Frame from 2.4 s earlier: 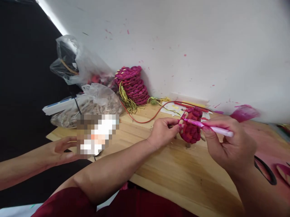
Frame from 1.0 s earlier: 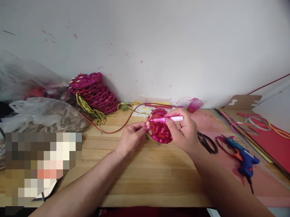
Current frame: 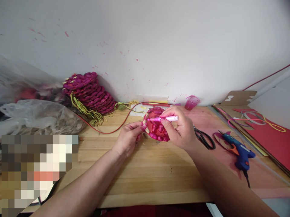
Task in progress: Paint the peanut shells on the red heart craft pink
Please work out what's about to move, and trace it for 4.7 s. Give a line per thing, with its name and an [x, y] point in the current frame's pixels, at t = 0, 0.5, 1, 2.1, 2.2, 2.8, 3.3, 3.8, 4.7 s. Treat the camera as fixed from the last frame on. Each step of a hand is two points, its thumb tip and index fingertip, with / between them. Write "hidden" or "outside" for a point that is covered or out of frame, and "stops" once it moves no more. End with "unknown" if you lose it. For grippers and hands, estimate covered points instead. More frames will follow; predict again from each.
red heart craft with peanut shells: [158, 125] [162, 127] [164, 128] [163, 128] [164, 128] [163, 128] [161, 127] [159, 126] [158, 125]
pink and white brush pen: [162, 119] [166, 114] [169, 116] [170, 114] [172, 114] [170, 114] [169, 115] [168, 118] [167, 115]
left hand: [150, 124]/[147, 129] [152, 126]/[149, 128] [154, 129]/[151, 128] [155, 129]/[151, 129] [155, 129]/[151, 129] [154, 129]/[151, 129] [154, 127]/[150, 131] stops
right hand: [162, 119]/[162, 119] [168, 113]/[168, 113] [169, 113]/[169, 114] [170, 112]/[170, 114] [170, 112]/[170, 114] [169, 113]/[170, 113] [169, 113]/[169, 114] stops

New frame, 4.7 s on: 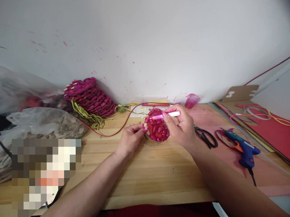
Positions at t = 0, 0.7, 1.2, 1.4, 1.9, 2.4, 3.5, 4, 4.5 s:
red heart craft with peanut shells: [158, 125] [153, 119] [158, 123] [158, 124] [155, 121] [155, 120] [155, 119] stops
pink and white brush pen: [164, 116] [170, 114] [167, 116] [165, 116] [167, 120] [166, 122] [167, 121] [166, 122] [157, 133]
left hand: [151, 127]/[150, 129] [147, 124]/[144, 126] [152, 128]/[152, 130] [152, 130]/[153, 131] [148, 129]/[150, 128] [147, 128]/[150, 128] [145, 128]/[150, 126] [146, 128]/[149, 126] [146, 129]/[149, 131]
right hand: [165, 114]/[165, 114] [170, 113]/[170, 111] [167, 114]/[167, 114] [166, 115]/[166, 115] [164, 120]/[163, 120] [163, 123]/[163, 122] [165, 121]/[165, 120] [163, 124]/[162, 123] [155, 131]/[153, 136]

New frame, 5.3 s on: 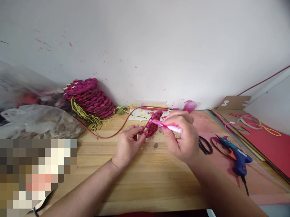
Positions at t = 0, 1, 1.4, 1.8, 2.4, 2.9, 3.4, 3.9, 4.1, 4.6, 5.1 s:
right hand: [162, 126]/[161, 126] [165, 121]/[164, 121] [164, 124]/[163, 124] [164, 124]/[163, 124] [161, 126]/[161, 126] [161, 128]/[160, 128] [161, 128]/[161, 128] [162, 126]/[161, 125] [165, 122]/[165, 123] [167, 119]/[166, 120] [167, 119]/[166, 120]

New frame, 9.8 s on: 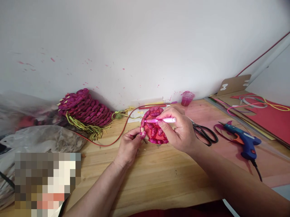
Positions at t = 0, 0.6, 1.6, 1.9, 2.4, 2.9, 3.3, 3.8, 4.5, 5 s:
pink and white brush pen: [161, 121] [159, 121] [203, 79] [195, 87] [187, 92] [191, 89] [179, 91] [162, 120] [161, 122] [160, 126]
left hand: [148, 132]/[148, 131] [148, 132]/[148, 131] [147, 132]/[145, 133] [151, 134]/[149, 135] [153, 136]/[150, 143] [153, 136]/[152, 140] [149, 133]/[149, 142] [150, 135]/[151, 142] [150, 137]/[154, 139] [148, 138]/[152, 142]
right hand: [159, 121]/[158, 121] [159, 122]/[158, 122] [202, 75]/[203, 77] [195, 84]/[195, 85] [182, 95]/[188, 94] [187, 91]/[192, 92] [179, 84]/[181, 88] [160, 115]/[162, 118] [159, 120]/[161, 120] [158, 124]/[159, 125]

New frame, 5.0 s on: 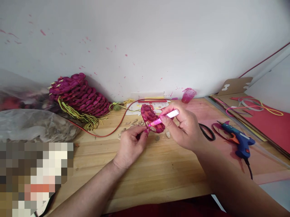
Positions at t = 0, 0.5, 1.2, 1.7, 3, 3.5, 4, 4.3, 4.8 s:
pink and white brush pen: [164, 119] [162, 121] [161, 122] [161, 122] [159, 124] stops
right hand: [161, 116]/[163, 118] [160, 119]/[160, 122] [158, 122]/[159, 125] [158, 122]/[158, 124] [157, 124]/[156, 126] stops

